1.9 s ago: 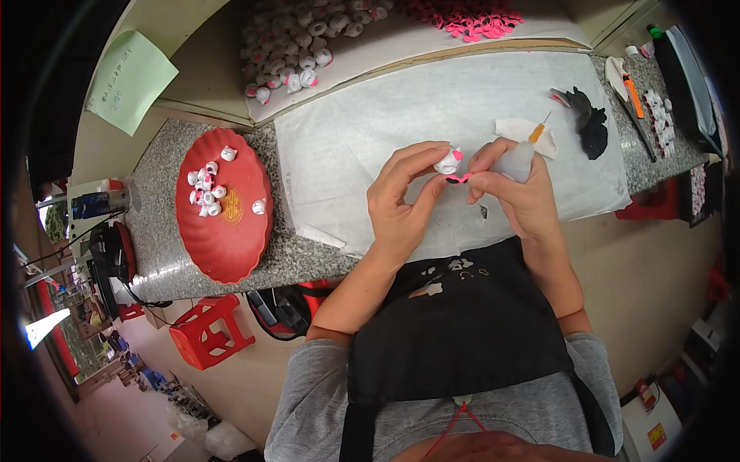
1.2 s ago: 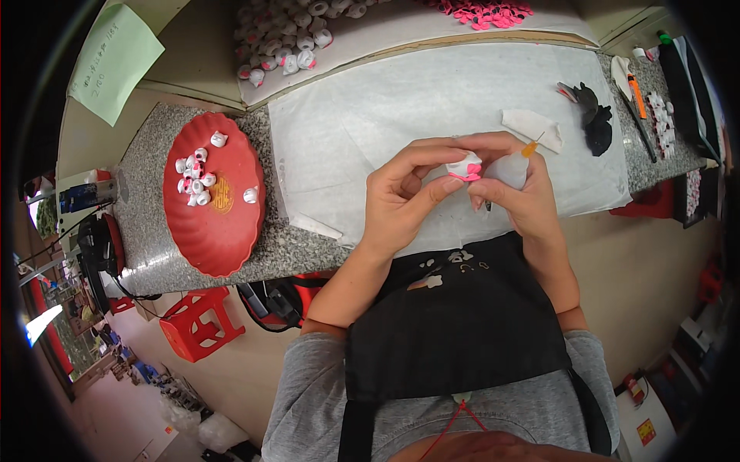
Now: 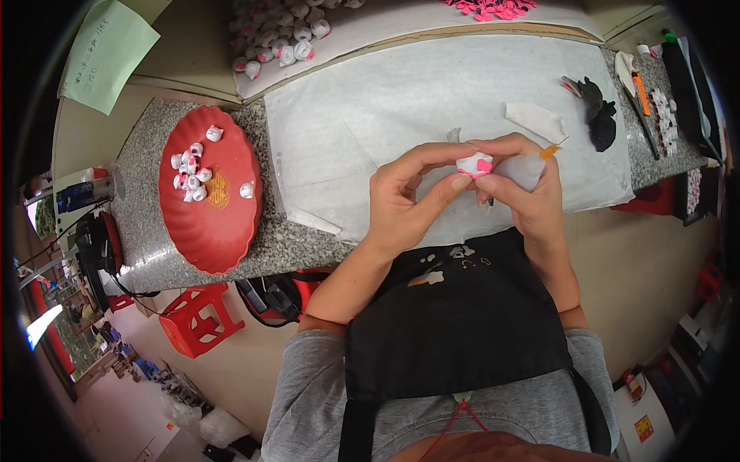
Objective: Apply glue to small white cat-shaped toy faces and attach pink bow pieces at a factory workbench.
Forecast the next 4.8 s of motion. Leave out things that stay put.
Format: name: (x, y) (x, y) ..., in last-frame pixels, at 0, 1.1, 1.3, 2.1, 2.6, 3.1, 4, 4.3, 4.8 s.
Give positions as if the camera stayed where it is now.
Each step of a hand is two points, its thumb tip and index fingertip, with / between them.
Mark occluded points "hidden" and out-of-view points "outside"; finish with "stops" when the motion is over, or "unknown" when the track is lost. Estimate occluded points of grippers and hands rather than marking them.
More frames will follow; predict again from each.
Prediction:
glue bottle with orange nozzle: (521, 170) (505, 149) (522, 160) outside outside (385, 3) (557, 135) (491, 109) (558, 155)
white cat toy face: (474, 164) hidden hidden hidden hidden (311, 94) (225, 143) stops
white cat toy face: hidden hidden hidden hidden hidden hidden hidden (377, 60) (407, 137)
bunch of white cat toy faces: (281, 32) (281, 32) (281, 32) (325, 29) (344, 54) (338, 59) stops
left hand: (463, 179)/(466, 149) (348, 22)/(350, 3) outside (386, 27)/(356, 5) (298, 28)/(289, 31) (319, 96)/(307, 88) (474, 58)/(476, 43) (388, 74)/(386, 58) (408, 155)/(390, 115)
right hand: (481, 181)/(474, 146) (502, 169)/(497, 129) (521, 174)/(523, 142) outside (365, 1)/outside (382, 13)/outside (554, 146)/(555, 112) (484, 128)/(479, 98) (548, 166)/(569, 132)

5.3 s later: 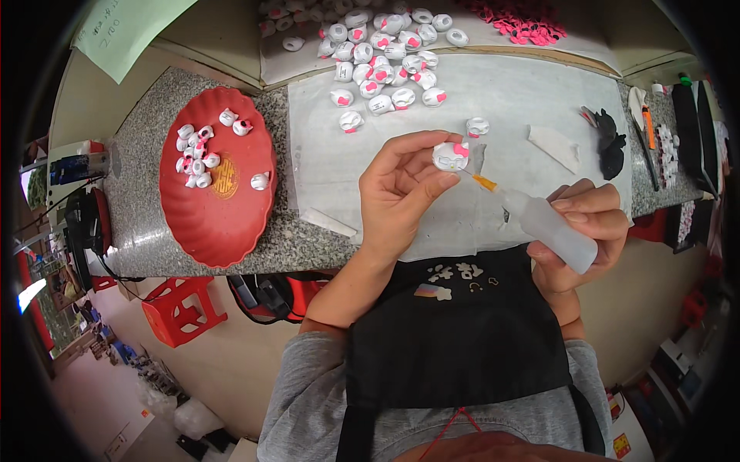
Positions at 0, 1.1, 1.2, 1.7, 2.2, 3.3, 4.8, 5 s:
glue bottle with orange nozzle: (549, 228) (547, 237) (547, 235) (536, 235) (558, 89) (521, 139) (517, 182) (523, 184)
white cat toy face: (451, 156) (456, 160) (456, 160) (458, 162) (427, 150) (463, 161) (472, 177) (478, 185)
pink and black bow piece: hidden hidden hidden hidden hidden (475, 143) (474, 189) (480, 195)
left hand: (452, 176)/(438, 133) (456, 181)/(444, 138) (457, 182)/(445, 138) (464, 186)/(459, 148) (434, 171)/(417, 127) (463, 183)/(457, 141) (464, 195)/(467, 165) (468, 200)/(474, 175)
right hand: (513, 248)/(573, 218) (513, 251)/(569, 231) (514, 248)/(569, 228) (506, 254)/(560, 230) (543, 97)/(546, 74) (483, 148)/(485, 137) (478, 200)/(479, 160) (481, 204)/(483, 170)

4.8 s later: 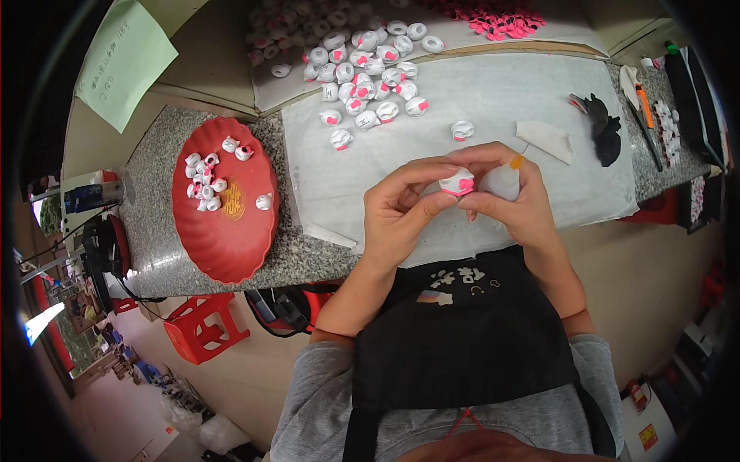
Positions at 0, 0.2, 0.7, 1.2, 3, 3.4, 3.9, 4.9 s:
glue bottle with orange nozzle: (502, 181) (509, 183) (510, 185) (510, 186) (538, 222) (531, 226) (531, 222) (531, 214)
white cat toy face: (457, 181) (464, 190) (466, 184) (474, 190) (215, 228) stops
white cat toy face: (461, 131) (461, 131) (461, 131) (461, 131) (442, 159) (443, 163) (448, 161) (442, 163)
left hand: (450, 199)/(450, 170) (456, 204)/(458, 179) (455, 200)/(458, 170) (456, 207)/(455, 179) (447, 178)/(428, 136) (450, 183)/(435, 141) stops
right hand: (464, 203)/(461, 164) (468, 207)/(468, 172) (472, 199)/(469, 168) (471, 206)/(463, 178) (505, 244)/(553, 210) (501, 245)/(549, 215) unknown

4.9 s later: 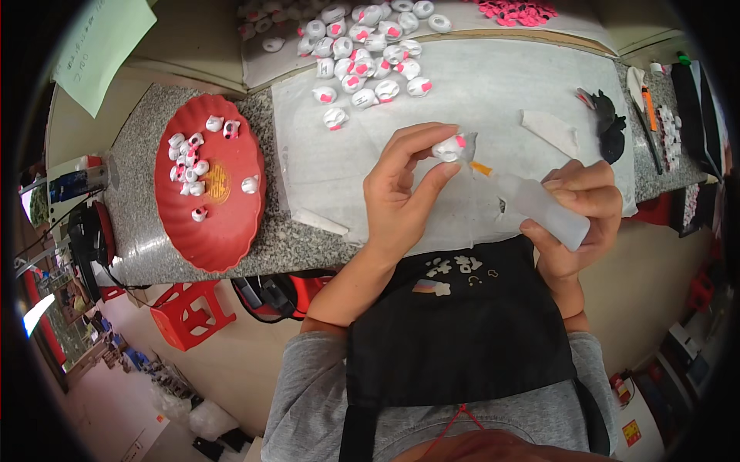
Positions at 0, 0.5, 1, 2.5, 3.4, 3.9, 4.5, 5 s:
glue bottle with orange nozzle: (546, 210) outside (501, 2) (551, 174) (534, 175) (528, 170) (527, 175) (525, 168)
white cat toy face: (449, 148) (439, 129) (433, 141) (514, 163) (500, 171) (496, 165) (517, 189) (503, 180)
left hand: (457, 169)/(448, 127) (444, 150)/(426, 109) (437, 157)/(424, 120) (494, 176)/(496, 139) (477, 183)/(483, 151) (472, 178)/(475, 146) (467, 182)/(465, 155) (470, 182)/(474, 154)
right hand: (519, 222)/(567, 194) (512, 5)/outside (502, 16)/(505, 4) (510, 176)/(520, 168) (493, 187)/(496, 158) (492, 177)/(489, 152) (493, 191)/(486, 166) (490, 184)/(487, 164)

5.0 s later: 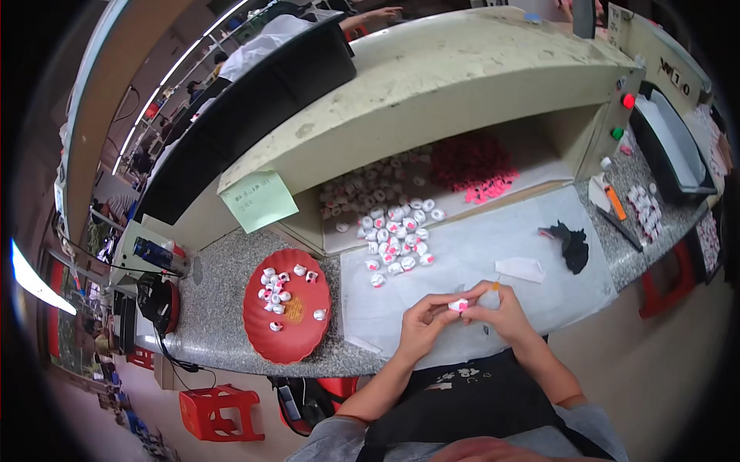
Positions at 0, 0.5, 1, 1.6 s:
white cat toy face: (458, 305) (329, 288) (310, 336) (310, 336)
left hand: (453, 315)/(455, 297) (328, 299)/(324, 283) (380, 250)/(379, 244) (437, 230)/(440, 218)
right hand: (465, 313)/(464, 302) (464, 310)/(459, 294) (469, 306)/(466, 286) (480, 308)/(490, 284)

